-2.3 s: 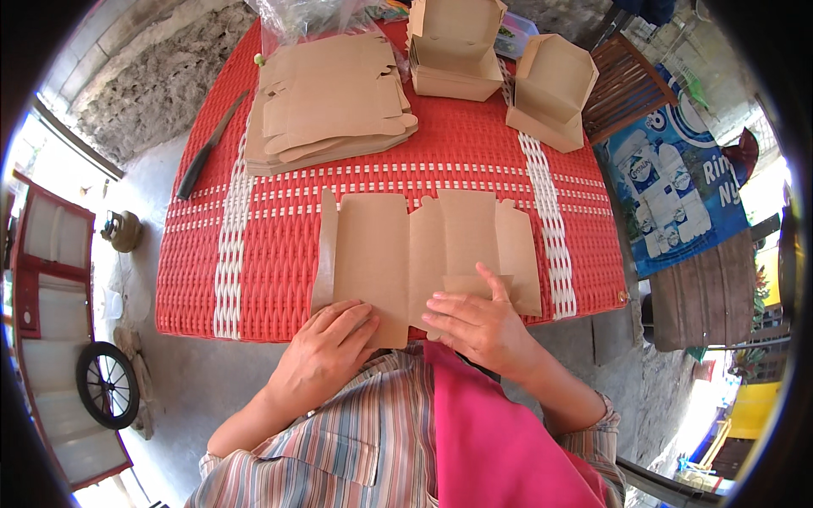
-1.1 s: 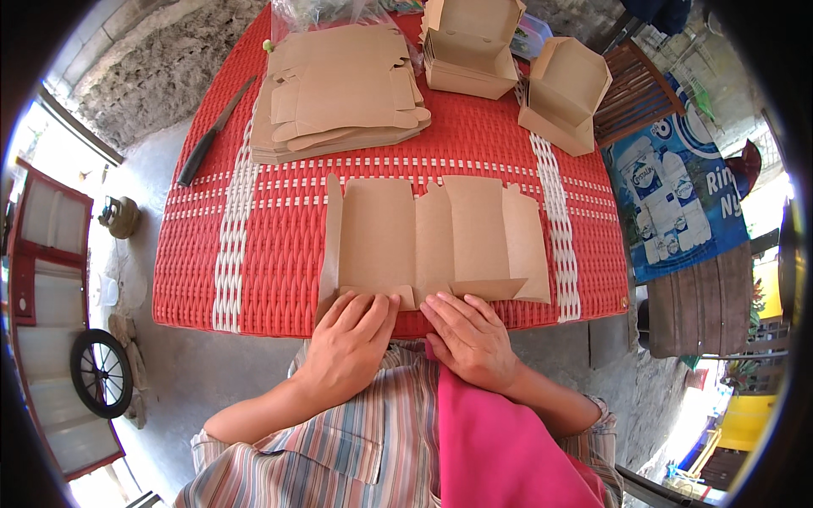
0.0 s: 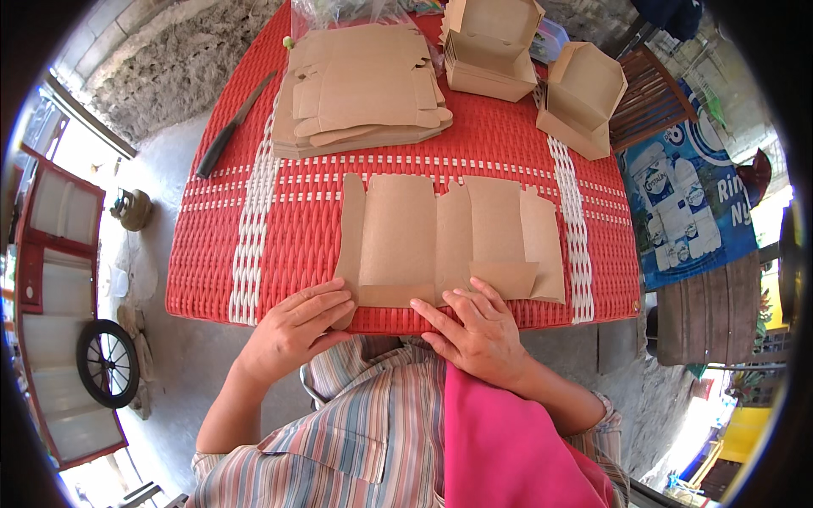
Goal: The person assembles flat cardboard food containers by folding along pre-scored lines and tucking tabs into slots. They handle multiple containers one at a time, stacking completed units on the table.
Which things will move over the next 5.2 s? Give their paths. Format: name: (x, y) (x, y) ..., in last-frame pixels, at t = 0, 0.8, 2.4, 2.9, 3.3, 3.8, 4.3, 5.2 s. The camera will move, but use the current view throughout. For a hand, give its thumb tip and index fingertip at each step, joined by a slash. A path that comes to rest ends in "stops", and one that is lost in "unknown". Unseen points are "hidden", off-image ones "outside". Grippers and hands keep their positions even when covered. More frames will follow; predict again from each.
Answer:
brown cardboard food container: (447, 241) (450, 241) (421, 261) (415, 260) (411, 257) (410, 254) stops
left hand: (343, 336)/(350, 305) (349, 292)/(348, 265) (395, 327)/(428, 287) (437, 342)/(456, 314) (459, 313)/(450, 307) (460, 308)/(464, 297) (452, 304)/(461, 295) (423, 347)/(438, 309)
right hand: (429, 337)/(415, 303) (428, 337)/(416, 303) (503, 336)/(495, 311) (508, 342)/(507, 327) (510, 302)/(518, 299) (505, 338)/(503, 313) (494, 337)/(489, 311) (480, 333)/(471, 308)

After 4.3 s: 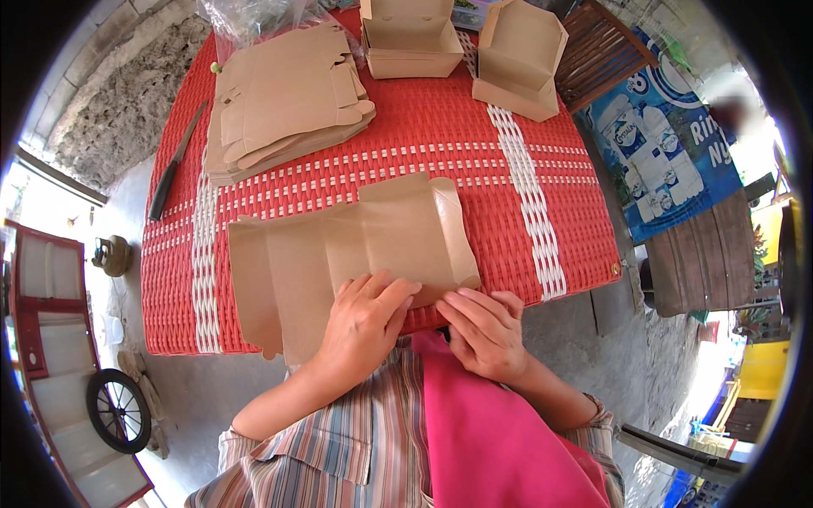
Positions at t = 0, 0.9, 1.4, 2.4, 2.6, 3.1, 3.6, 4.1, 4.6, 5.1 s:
brown cardboard food container: (349, 257) (351, 258) (362, 253) (367, 244) (364, 243) (368, 247) stops
left hand: (404, 302)/(412, 291) (386, 350)/(391, 310) (343, 353)/(345, 310) (338, 301)/(347, 280) (350, 327)/(360, 302) (364, 334)/(369, 299) (337, 354)/(331, 305) (301, 330)/(298, 320) (297, 322)/(288, 304) (279, 349)/(283, 323)
right hand: (458, 329)/(444, 304) (444, 325)/(428, 302) (443, 316)/(435, 289) (389, 319)/(370, 292) (391, 296)/(367, 269) (400, 329)/(384, 303) stops

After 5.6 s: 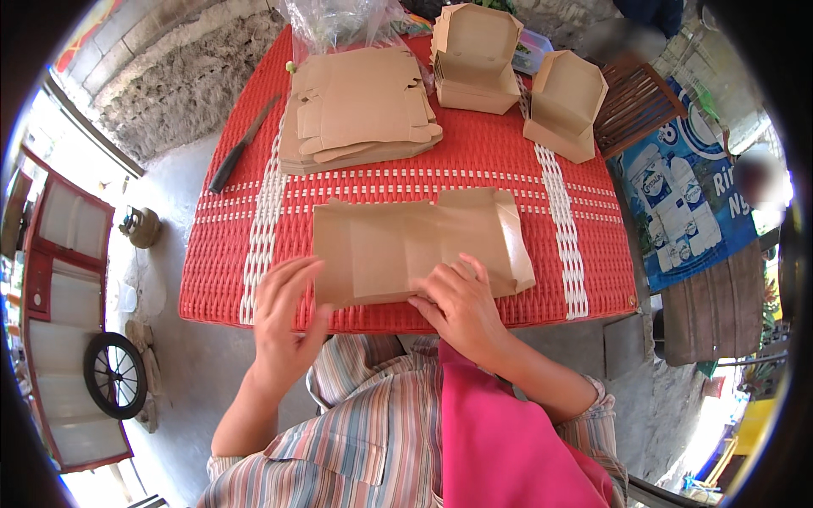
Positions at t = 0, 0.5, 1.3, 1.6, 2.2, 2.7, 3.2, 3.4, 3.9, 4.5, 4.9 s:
brown cardboard food container: (422, 248) (345, 101) (360, 103) (389, 123) (395, 127) (376, 122) (376, 125) (372, 126) (394, 117) (437, 125) (455, 129)
left hand: (319, 304)/(318, 268) (307, 175)/(323, 171) (377, 146)/(398, 141) (390, 148)/(415, 146) (396, 155)/(409, 151) (407, 159)/(418, 147) (398, 153)/(412, 148) (396, 152)/(412, 144) (422, 205)/(426, 171) (420, 205)/(428, 188) (418, 199)/(417, 181)
right hand: (418, 304)/(415, 285) (435, 245)/(440, 190) (438, 234)/(420, 195) (437, 217)/(439, 197) (425, 224)/(430, 199) (441, 187)/(456, 187) (437, 176)/(447, 178) (435, 186)/(444, 155) (461, 169)/(453, 151) (462, 158)/(452, 130) (462, 155)/(462, 127)

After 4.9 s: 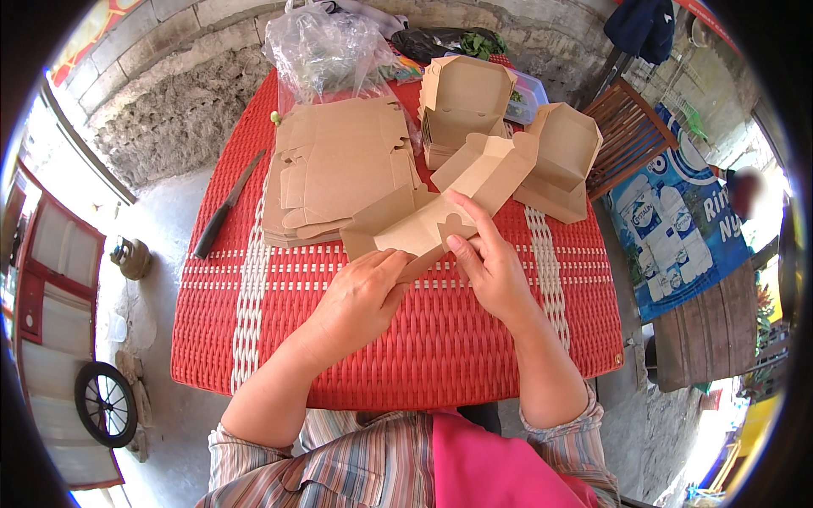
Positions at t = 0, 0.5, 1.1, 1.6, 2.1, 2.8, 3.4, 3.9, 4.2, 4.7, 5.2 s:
brown cardboard food container: (445, 210) (448, 205) (428, 231) (428, 234) (422, 233) (405, 214) (423, 215) (461, 182) (414, 196) (382, 218) (385, 202)
left hand: (404, 285)/(404, 267) (409, 282)/(398, 250) (426, 293)/(419, 256) (423, 290)/(417, 251) (420, 283)/(416, 247) (406, 277)/(393, 224) (375, 253)/(388, 229) (352, 227)/(326, 181) (397, 277)/(417, 236) (402, 268)/(401, 245) (383, 243)/(388, 253)
right hand: (451, 238)/(452, 204) (451, 242)/(456, 225) (464, 249)/(467, 221) (463, 256)/(453, 243) (458, 267)/(445, 257) (511, 219)/(513, 185) (460, 245)/(485, 175) (448, 257)/(499, 192) (442, 268)/(442, 208) (426, 278)/(399, 261) (409, 283)/(405, 246)

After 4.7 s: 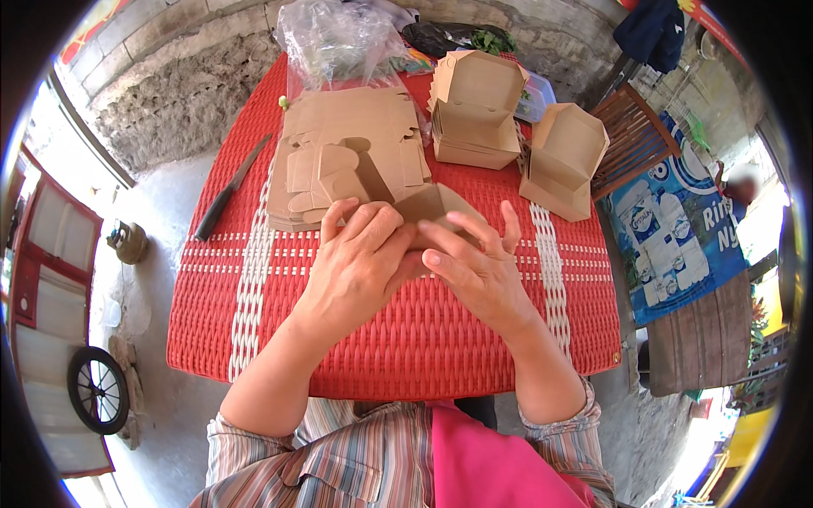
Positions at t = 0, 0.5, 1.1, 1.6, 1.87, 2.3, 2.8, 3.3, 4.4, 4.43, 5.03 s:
brown cardboard food container: (394, 203) (398, 187) (407, 196) (404, 198) (406, 202) (408, 202) (391, 209) (375, 209) (361, 221) stops
left hand: (411, 255)/(412, 231) (395, 228)/(398, 239) (406, 235)/(406, 246) (399, 231)/(398, 235) (402, 228)/(399, 235) (405, 232)/(401, 247) (404, 245)/(409, 235) (399, 271)/(409, 260) (400, 279)/(401, 269) (401, 280)/(403, 269) (405, 280)/(405, 263)
right hand: (434, 266)/(411, 247) (418, 271)/(417, 232) (432, 258)/(449, 253) (434, 263)/(447, 247) (426, 260)/(442, 256) (440, 249)/(457, 254) (437, 254)/(454, 234) (442, 245)/(430, 231) (424, 274)/(420, 253) (425, 274)/(422, 252) (448, 252)/(440, 239)

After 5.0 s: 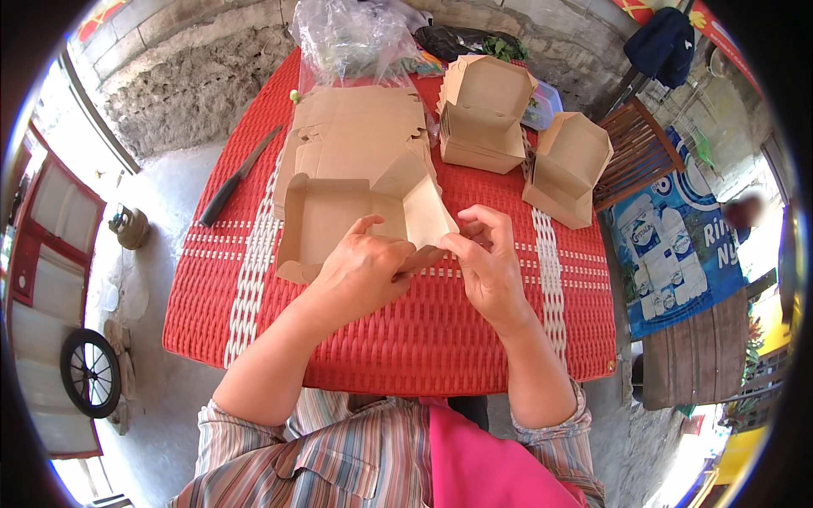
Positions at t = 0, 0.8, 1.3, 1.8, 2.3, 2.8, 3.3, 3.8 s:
brown cardboard food container: (368, 218) (402, 264) (405, 261) (400, 253) (393, 204) (373, 172) (398, 205) (396, 205)
left hand: (406, 276)/(406, 259) (422, 263)/(416, 253) (422, 263)/(415, 254) (416, 258)/(412, 231) (385, 226)/(377, 199) (358, 201)/(358, 180) (410, 240)/(417, 201) (312, 215)/(375, 171)
right hand: (449, 251)/(442, 237) (460, 255)/(453, 244) (456, 254)/(448, 243) (454, 256)/(444, 237) (443, 246)/(461, 190) (394, 293)/(421, 198) (443, 244)/(450, 199) (459, 237)/(453, 203)

